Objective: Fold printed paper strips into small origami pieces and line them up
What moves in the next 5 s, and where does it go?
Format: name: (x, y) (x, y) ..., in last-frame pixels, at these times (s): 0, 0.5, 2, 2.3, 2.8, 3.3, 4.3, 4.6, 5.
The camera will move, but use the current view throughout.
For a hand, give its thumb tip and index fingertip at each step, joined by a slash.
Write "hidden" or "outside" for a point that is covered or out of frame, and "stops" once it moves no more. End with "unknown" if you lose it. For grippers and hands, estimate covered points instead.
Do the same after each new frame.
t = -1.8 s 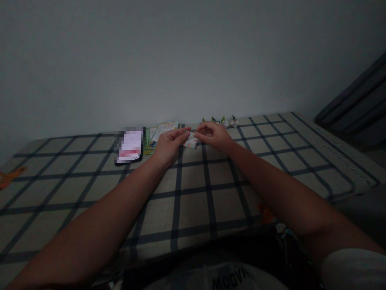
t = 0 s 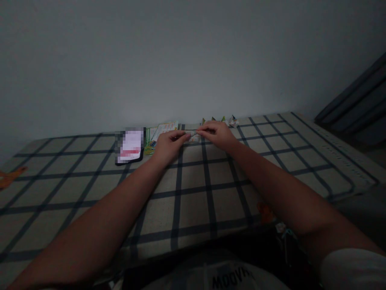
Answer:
left hand: (191, 136)/(190, 136) (194, 139)/(191, 141) (193, 137)/(191, 140) (192, 136)/(190, 141) (195, 139)/(193, 142) (195, 140)/(193, 142) (194, 139)/(189, 146) (193, 138)/(189, 145) (189, 134)/(185, 144)
right hand: (197, 133)/(196, 133) (197, 133)/(196, 135) (194, 136)/(196, 136) (194, 138)/(194, 135) (196, 138)/(198, 140) (195, 142)/(198, 144) (194, 138)/(197, 141) (194, 139)/(199, 144) (193, 138)/(197, 144)

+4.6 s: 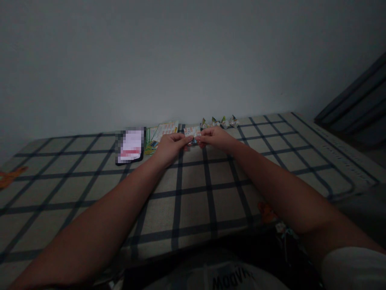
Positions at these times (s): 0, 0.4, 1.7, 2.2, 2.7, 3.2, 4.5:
left hand: (193, 138)/(189, 145) (190, 133)/(185, 143) (192, 134)/(188, 140) (185, 139)/(191, 130) (189, 135)/(190, 129) (191, 137)/(190, 133) (194, 138)/(195, 133)
right hand: (194, 139)/(199, 144) (193, 138)/(198, 144) (196, 133)/(196, 134) (198, 136)/(196, 133) (196, 141)/(194, 138) (194, 145)/(192, 143) (194, 137)/(197, 135)

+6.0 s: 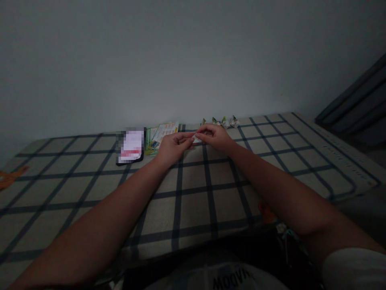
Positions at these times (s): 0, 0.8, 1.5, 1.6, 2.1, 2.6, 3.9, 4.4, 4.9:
left hand: (195, 139)/(196, 136) (196, 137)/(195, 138) (195, 136)/(193, 140) (195, 139)/(193, 142) (197, 140)/(194, 144) (194, 134)/(192, 139) (194, 136)/(192, 137) stops
right hand: (196, 136)/(197, 135) (199, 130)/(201, 133) (198, 131)/(200, 133) (198, 133)/(200, 136) (196, 134)/(196, 136) (196, 132)/(199, 137) (195, 138)/(198, 143) (197, 141)/(201, 146) (196, 140)/(201, 145)

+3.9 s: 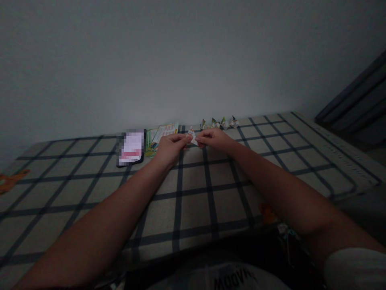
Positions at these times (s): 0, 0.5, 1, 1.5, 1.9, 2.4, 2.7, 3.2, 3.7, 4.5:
right hand: (195, 139)/(198, 144) (196, 142)/(201, 147) (196, 141)/(201, 146) (196, 139)/(202, 144) (196, 135)/(198, 141) (194, 137)/(192, 139) (194, 138)/(192, 138) (196, 138)/(194, 137) (198, 138)/(192, 135) (195, 138)/(197, 136)

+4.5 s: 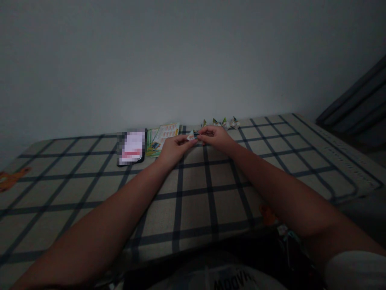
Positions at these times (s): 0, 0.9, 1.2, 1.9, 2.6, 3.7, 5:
folded printed paper: (192, 137) (197, 138) (195, 140) (193, 139) (196, 144) (192, 131) (194, 136)
left hand: (197, 141)/(195, 143) (196, 139)/(196, 138) (196, 138)/(194, 138) (196, 141)/(189, 138) (197, 142)/(193, 146) (185, 130)/(185, 130) (195, 144)/(188, 131)
right hand: (196, 138)/(198, 136) (197, 137)/(198, 137) (196, 140)/(196, 135) (195, 141)/(197, 139) (196, 141)/(196, 140) (201, 126)/(204, 126) (200, 133)/(203, 132)

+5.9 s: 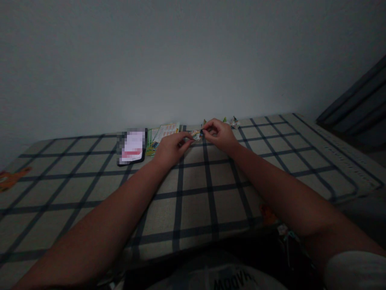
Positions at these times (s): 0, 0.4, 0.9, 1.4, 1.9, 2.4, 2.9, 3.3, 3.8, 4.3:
left hand: (192, 142)/(192, 139) (191, 141)/(190, 136) (194, 144)/(194, 137) (193, 146)/(195, 141) (195, 145)/(196, 141) (196, 145)/(196, 143) (194, 140)/(192, 146) (193, 136)/(190, 146) (194, 135)/(192, 142) (190, 134)/(189, 144)
right hand: (203, 132)/(203, 132) (204, 132)/(204, 131) (201, 135)/(203, 133) (196, 148)/(197, 144) (199, 146)/(196, 142) (197, 142)/(197, 138) (196, 141)/(196, 141) (196, 142)/(199, 144) (195, 139)/(198, 142) (194, 142)/(198, 146)

